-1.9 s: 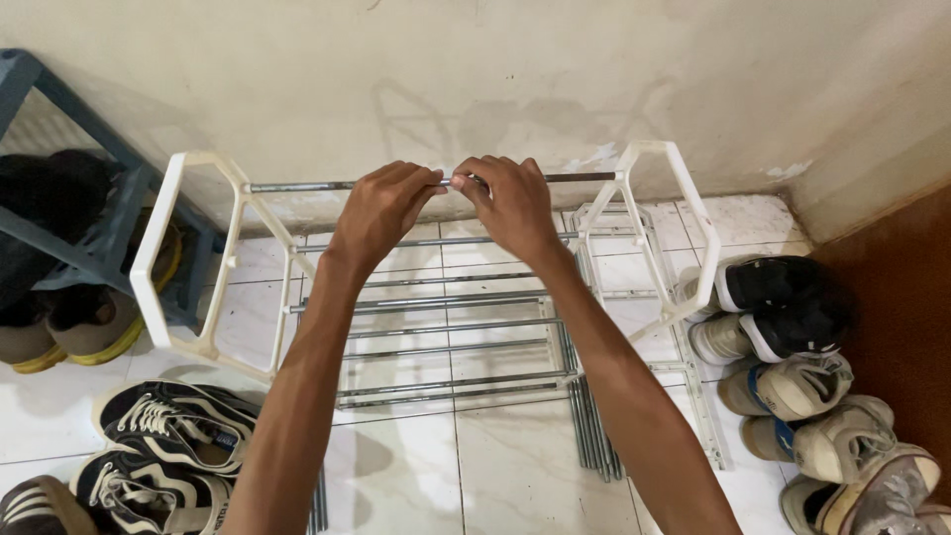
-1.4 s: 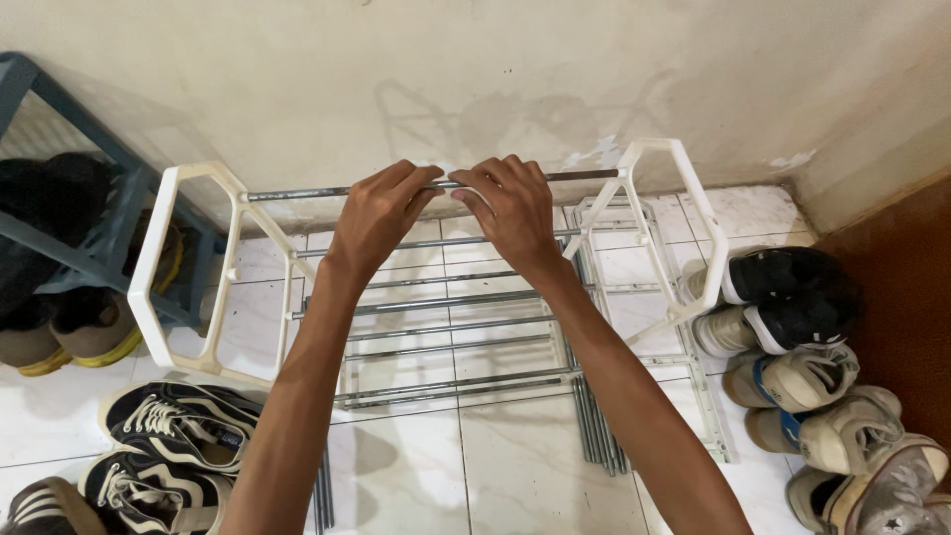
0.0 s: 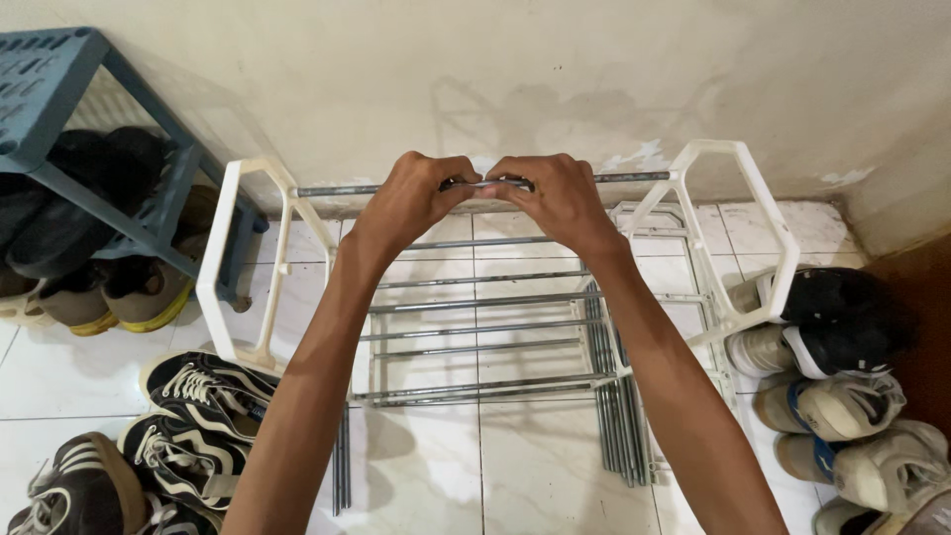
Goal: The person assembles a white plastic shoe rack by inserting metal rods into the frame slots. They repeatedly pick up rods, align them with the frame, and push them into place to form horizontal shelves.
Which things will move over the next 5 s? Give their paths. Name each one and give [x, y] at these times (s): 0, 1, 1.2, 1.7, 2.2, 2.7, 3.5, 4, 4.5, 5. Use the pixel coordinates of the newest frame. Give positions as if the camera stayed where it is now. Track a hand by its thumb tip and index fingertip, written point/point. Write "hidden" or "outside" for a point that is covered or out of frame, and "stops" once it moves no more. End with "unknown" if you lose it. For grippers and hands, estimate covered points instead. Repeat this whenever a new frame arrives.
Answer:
metal rod with a rusty end: [483, 184] [482, 189] [483, 189] [482, 192] [479, 200] [477, 196] [490, 198] [491, 194] [488, 211] [484, 212]
left hand: [473, 191]/[469, 188] [455, 192]/[451, 187] [459, 193]/[446, 192] [457, 199]/[456, 190] [457, 204]/[443, 200] [344, 251]/[292, 213] [315, 282]/[291, 214] [304, 278]/[289, 210] [306, 278]/[289, 211] [296, 280]/[282, 211]
right hand: [484, 195]/[496, 182] [472, 198]/[477, 189] [473, 197]/[479, 193] [468, 202]/[483, 187] [465, 200]/[478, 199] [344, 219]/[343, 198] [303, 211]/[314, 205] [299, 209]/[321, 206] [291, 209]/[310, 209] [295, 209]/[304, 206]

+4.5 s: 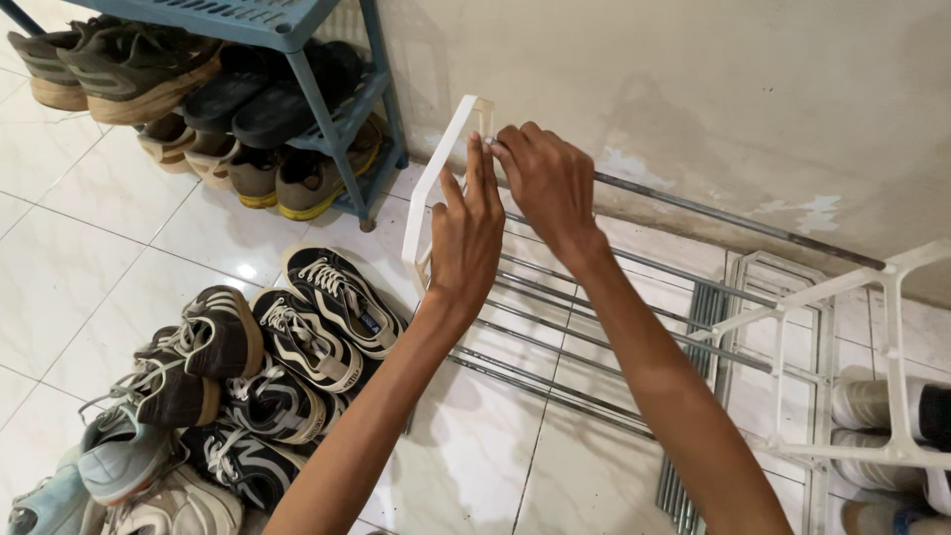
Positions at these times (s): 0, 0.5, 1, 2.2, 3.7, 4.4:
metal rod with a rusty end: [672, 199] [668, 198] [672, 195] [673, 194] [673, 206] [671, 220]
left hand: [467, 210]/[481, 144] [459, 208]/[476, 142] [458, 210]/[478, 144] [460, 207]/[474, 142] [465, 199]/[472, 139] [475, 185]/[481, 157]
right hand: [491, 142]/[504, 147] [492, 143]/[499, 143] [493, 149]/[500, 131] [492, 148]/[498, 140] [501, 165]/[510, 157] [512, 193]/[519, 181]

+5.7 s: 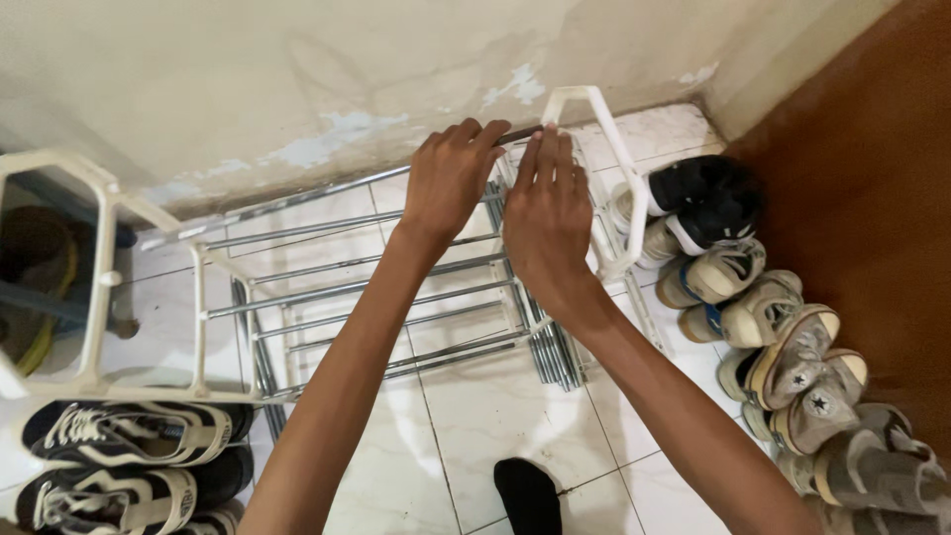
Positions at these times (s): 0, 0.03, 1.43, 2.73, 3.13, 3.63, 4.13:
metal rod with a rusty end: [354, 184] [355, 184] [389, 214] [332, 160] [327, 135] [345, 142] [357, 173]
left hand: [499, 152]/[501, 130] [502, 150]/[504, 129] [396, 216]/[401, 204] [333, 158]/[339, 159] [325, 130]/[334, 125] [345, 147]/[343, 135] [368, 179]/[362, 169]
right hand: [519, 188]/[540, 136] [524, 191]/[541, 138] [513, 199]/[497, 186] [453, 133]/[447, 131] [445, 111]/[435, 103] [466, 136]/[463, 134] [436, 189]/[445, 188]

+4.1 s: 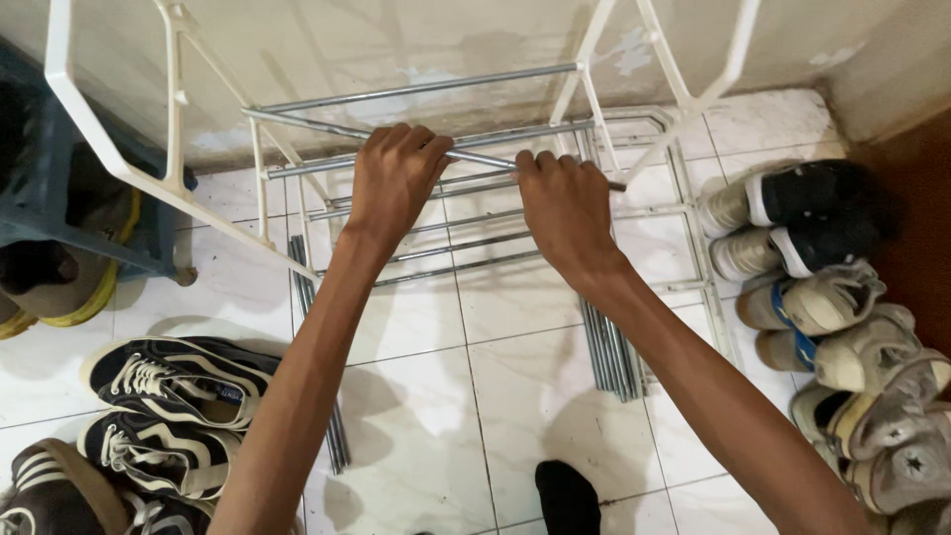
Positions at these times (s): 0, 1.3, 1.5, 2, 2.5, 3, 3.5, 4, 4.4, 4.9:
metal rod with a rusty end: [437, 150] [375, 341] [348, 369] [271, 462] [276, 443] [275, 410] [275, 401] [278, 392] [270, 383] [270, 383]
left hand: [448, 158]/[444, 147] [367, 355]/[373, 343] [341, 379]/[342, 368] [271, 486]/[269, 464] [288, 455]/[279, 444] [299, 456]/[289, 439] [296, 440]/[287, 424] [302, 442]/[286, 419] [312, 419]/[294, 401] [328, 367]/[316, 345]
right hand: [521, 176]/[531, 176] [458, 304]/[461, 303] [420, 321]/[419, 317] [319, 388]/[314, 388] [287, 405]/[276, 404] [285, 378]/[276, 377] [293, 375]/[277, 369] [297, 375]/[277, 358] [285, 378]/[276, 366] [333, 306]/[333, 295]

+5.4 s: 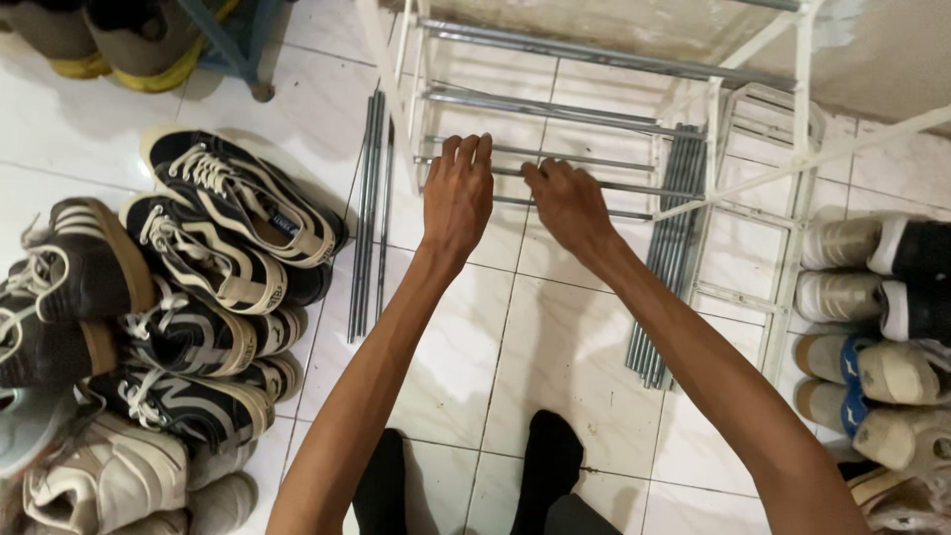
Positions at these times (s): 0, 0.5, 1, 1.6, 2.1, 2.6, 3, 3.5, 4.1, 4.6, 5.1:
gray metal rod: [602, 56] [602, 56] [576, 105] [569, 97] [571, 102] [582, 114] [602, 112] [608, 124] [610, 118] [612, 123] [622, 120]
left hand: [479, 168]/[482, 135] [485, 149]/[491, 126] [418, 126]/[398, 62] [404, 141]/[391, 79] [404, 147]/[393, 81] [500, 135]/[518, 92] [599, 135]/[625, 115] [611, 143]/[619, 128] [611, 136]/[618, 125] [618, 143]/[617, 132] [609, 138]/[617, 125]
right hand: [537, 183]/[529, 169] [506, 200]/[508, 192] [426, 89]/[421, 51] [406, 70]/[409, 65] [410, 73]/[415, 69] [540, 119]/[554, 105] [622, 137]/[636, 121] [624, 143]/[633, 138] [618, 141]/[633, 126] [620, 143]/[628, 147] [620, 146]/[637, 132]

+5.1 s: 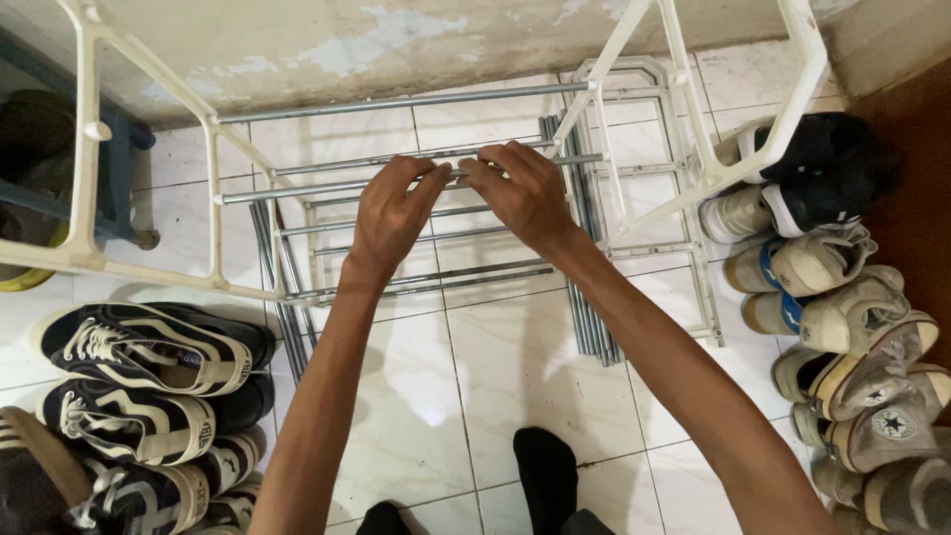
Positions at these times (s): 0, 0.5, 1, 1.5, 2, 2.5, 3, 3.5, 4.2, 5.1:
left hand: [445, 179]/[444, 167] [447, 181]/[452, 171] [450, 178]/[445, 168] [445, 183]/[446, 171] [441, 180]/[438, 163] [431, 183]/[433, 173] [436, 184]/[440, 184] [359, 183]/[346, 166] [265, 262]/[228, 210] [273, 258]/[239, 200]
right hand: [462, 180]/[467, 165] [464, 180]/[474, 174] [457, 178]/[462, 166] [452, 180]/[462, 174] [451, 169]/[458, 159] [441, 186]/[448, 173] [444, 183]/[455, 196] [395, 196]/[396, 184] [260, 222]/[249, 210] [246, 204]/[252, 196]

